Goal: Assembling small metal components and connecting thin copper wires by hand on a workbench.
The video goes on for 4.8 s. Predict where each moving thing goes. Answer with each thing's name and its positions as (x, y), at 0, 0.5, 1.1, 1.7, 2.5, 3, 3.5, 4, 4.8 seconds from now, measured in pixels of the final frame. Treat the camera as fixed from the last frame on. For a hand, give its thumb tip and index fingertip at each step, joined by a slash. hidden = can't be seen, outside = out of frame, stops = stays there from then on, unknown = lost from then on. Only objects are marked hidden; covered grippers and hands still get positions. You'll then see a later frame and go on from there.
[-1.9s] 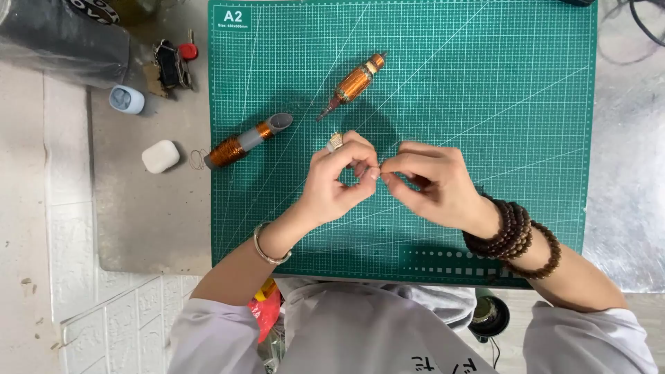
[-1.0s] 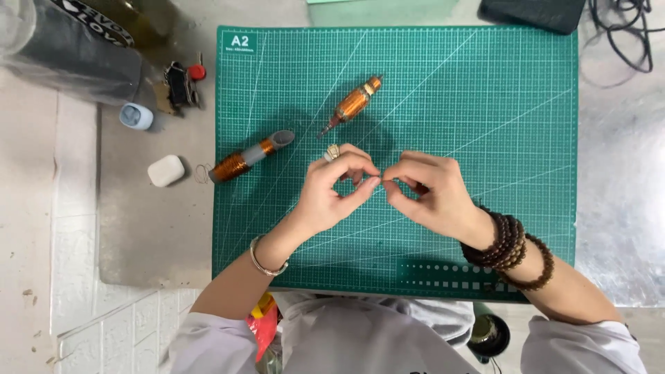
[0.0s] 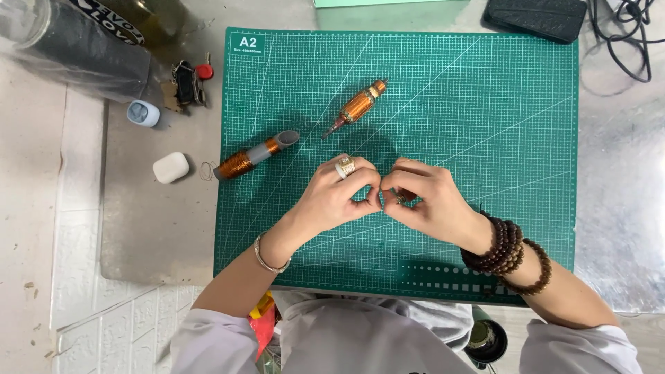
thin copper wire with small metal component: (380, 189) (375, 175) (382, 175) stops
left hand: (374, 184)/(379, 191) (368, 178)/(375, 185) (381, 181)/(379, 178) (389, 189)/(395, 192) (381, 181)/(386, 178) (380, 175)/(387, 171) (380, 171)/(381, 168) (379, 174)/(382, 168) (377, 177)/(386, 175)
right hand: (386, 190)/(377, 198) (387, 179)/(376, 173) (388, 175)/(383, 173) (388, 179)/(381, 178) (399, 177)/(390, 178) (392, 172)/(387, 172) (395, 169)/(389, 174) stops

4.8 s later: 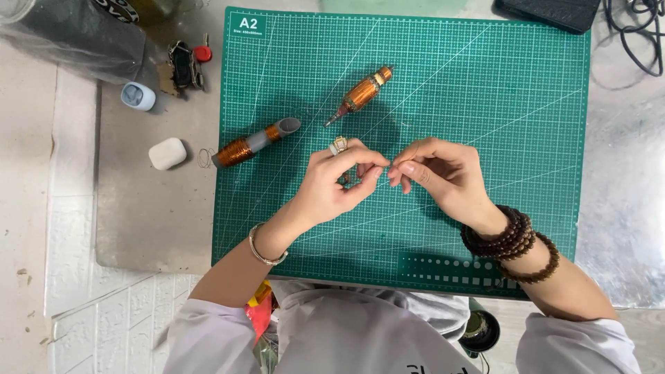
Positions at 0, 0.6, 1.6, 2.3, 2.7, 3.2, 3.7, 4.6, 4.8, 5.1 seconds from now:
thin copper wire with small metal component: (389, 166) (385, 172) (389, 173) (387, 180) (390, 185) (389, 185) (392, 187) (389, 185) (391, 178) (390, 174)
left hand: (381, 167)/(391, 165) (375, 170)/(383, 172) (382, 172)/(390, 174) (382, 185)/(386, 183) (386, 191)/(389, 188) (384, 188)/(385, 189) (386, 196)/(385, 196) (382, 196)/(383, 200) (385, 185)/(388, 185) (383, 176)/(390, 175)
right hand: (403, 163)/(393, 166) (397, 172)/(389, 172) (394, 171)/(389, 173) (393, 176)/(384, 177) (395, 184)/(386, 189) (395, 183)/(386, 190) (393, 185)/(386, 196) (391, 182)/(386, 196) (394, 175)/(389, 187) (394, 172)/(391, 181)

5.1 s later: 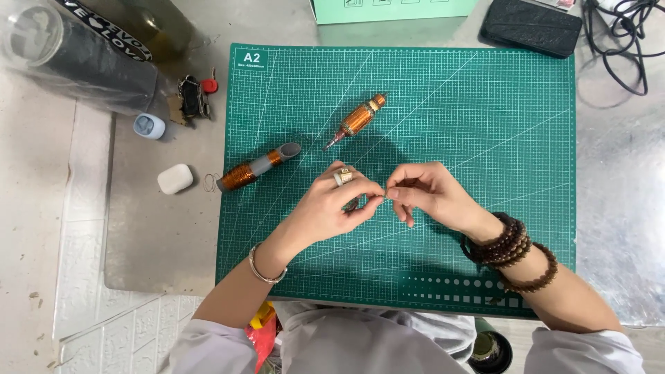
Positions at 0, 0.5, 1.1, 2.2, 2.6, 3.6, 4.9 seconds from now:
left hand: (378, 197)/(385, 196) (378, 199)/(385, 197) (376, 198)/(382, 196) (381, 200)/(388, 198) (377, 198)/(382, 198) (381, 203)/(382, 207) (374, 193)/(371, 196)

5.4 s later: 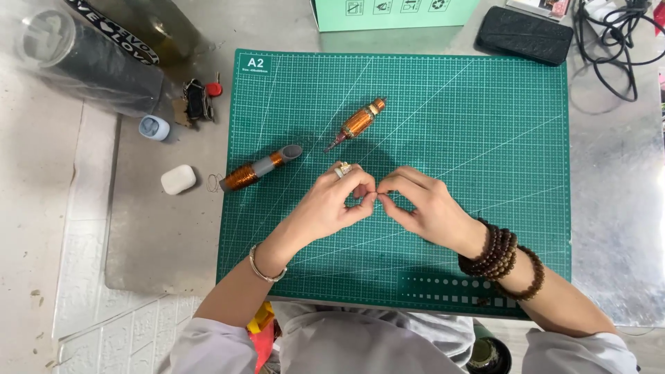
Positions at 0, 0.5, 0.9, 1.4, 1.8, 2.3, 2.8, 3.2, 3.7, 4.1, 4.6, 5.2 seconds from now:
thin copper wire with small metal component: (376, 193) (381, 201) (381, 210) (353, 180) (374, 189) (382, 188) (382, 190) (382, 195) (382, 196) (381, 197) (382, 192) (384, 191)
left hand: (374, 195)/(373, 196) (379, 204)/(376, 205) (379, 202)/(377, 203) (352, 176)/(351, 179) (371, 190)/(370, 193) (375, 190)/(382, 188) (376, 191)/(384, 189) (376, 198)/(381, 196) (376, 199)/(382, 198) (375, 201)/(379, 201) (373, 194)/(381, 194) (375, 195)/(383, 194)
right hand: (381, 196)/(373, 195) (382, 199)/(378, 206) (391, 196)/(382, 201) (444, 138)/(446, 145) (381, 188)/(377, 188) (384, 189)/(380, 191) (386, 190)/(379, 193) (384, 194)/(380, 198) (385, 195)/(382, 199) (385, 196)/(380, 201) (386, 193)/(382, 195) (388, 191)/(383, 195)

